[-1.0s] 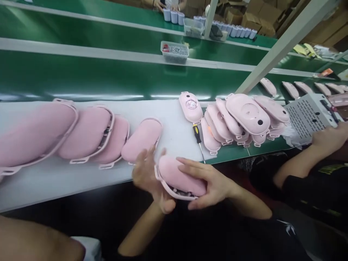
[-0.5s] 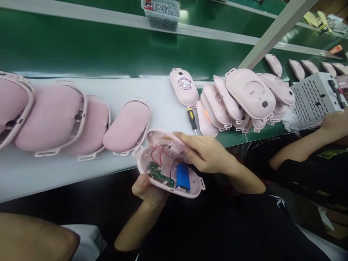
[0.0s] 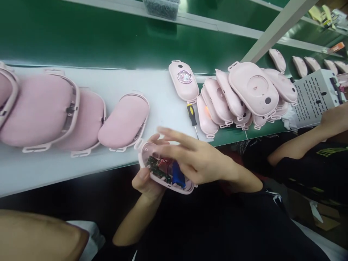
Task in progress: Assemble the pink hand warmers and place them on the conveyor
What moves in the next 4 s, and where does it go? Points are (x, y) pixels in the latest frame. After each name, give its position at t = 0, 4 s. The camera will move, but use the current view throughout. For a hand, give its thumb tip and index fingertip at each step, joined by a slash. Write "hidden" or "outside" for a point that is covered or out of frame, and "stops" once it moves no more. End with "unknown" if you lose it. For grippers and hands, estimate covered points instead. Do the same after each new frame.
pink hand warmer: (166, 167) (180, 201)
right hand: (176, 156)/(157, 155) (190, 174)/(163, 174)

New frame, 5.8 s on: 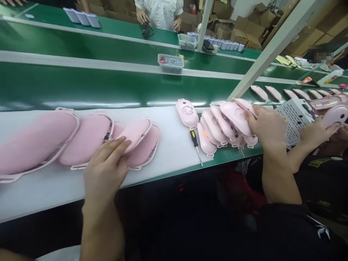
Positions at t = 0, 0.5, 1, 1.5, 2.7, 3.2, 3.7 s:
pink hand warmer: (246, 109) (250, 118) stops
pink hand warmer: (132, 136) (161, 168) (171, 166) (175, 167) (190, 184) (185, 189) (173, 174)
right hand: (247, 110)/(250, 109) (175, 192)/(168, 160) (179, 179)/(170, 157) (182, 163)/(169, 162) (174, 161)/(170, 174) (165, 178)/(168, 189) (181, 195)/(170, 163)

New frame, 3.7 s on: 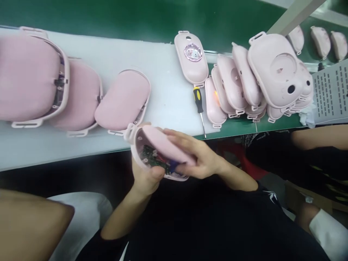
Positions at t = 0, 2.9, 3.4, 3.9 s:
pink hand warmer: (162, 152) (167, 153) (149, 145) (173, 127)
right hand: (175, 176)/(161, 133) (197, 122)/(185, 129) (177, 114)/(178, 119) (178, 131)/(173, 126)

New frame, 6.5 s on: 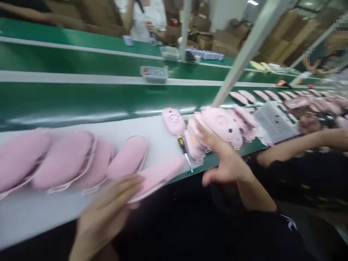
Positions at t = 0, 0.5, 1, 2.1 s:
pink hand warmer: hidden (144, 181) (154, 183) (153, 187)
right hand: (197, 152)/(198, 127) (155, 193)/(147, 175) (167, 173)/(150, 163) (163, 192)/(144, 179)

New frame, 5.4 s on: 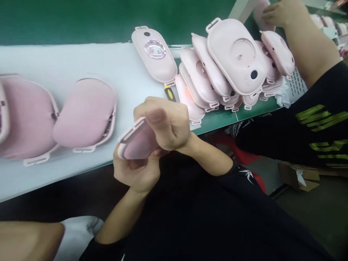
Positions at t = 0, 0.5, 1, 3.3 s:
pink hand warmer: (139, 141) (138, 143) (130, 135) (279, 34)
left hand: (163, 146)/(133, 135) (130, 144)/(130, 129) (138, 144)/(115, 123) unknown
right hand: (129, 105)/(126, 123) (158, 133)/(151, 132) (154, 136)/(143, 126) (159, 179)/(144, 144)

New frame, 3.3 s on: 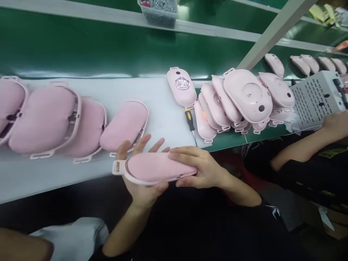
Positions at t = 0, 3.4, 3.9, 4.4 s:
pink hand warmer: (159, 167) (186, 172) (143, 166) (168, 148)
right hand: (176, 189)/(167, 156) (187, 142)/(179, 152) (147, 154)/(152, 149) (165, 156)/(170, 143)

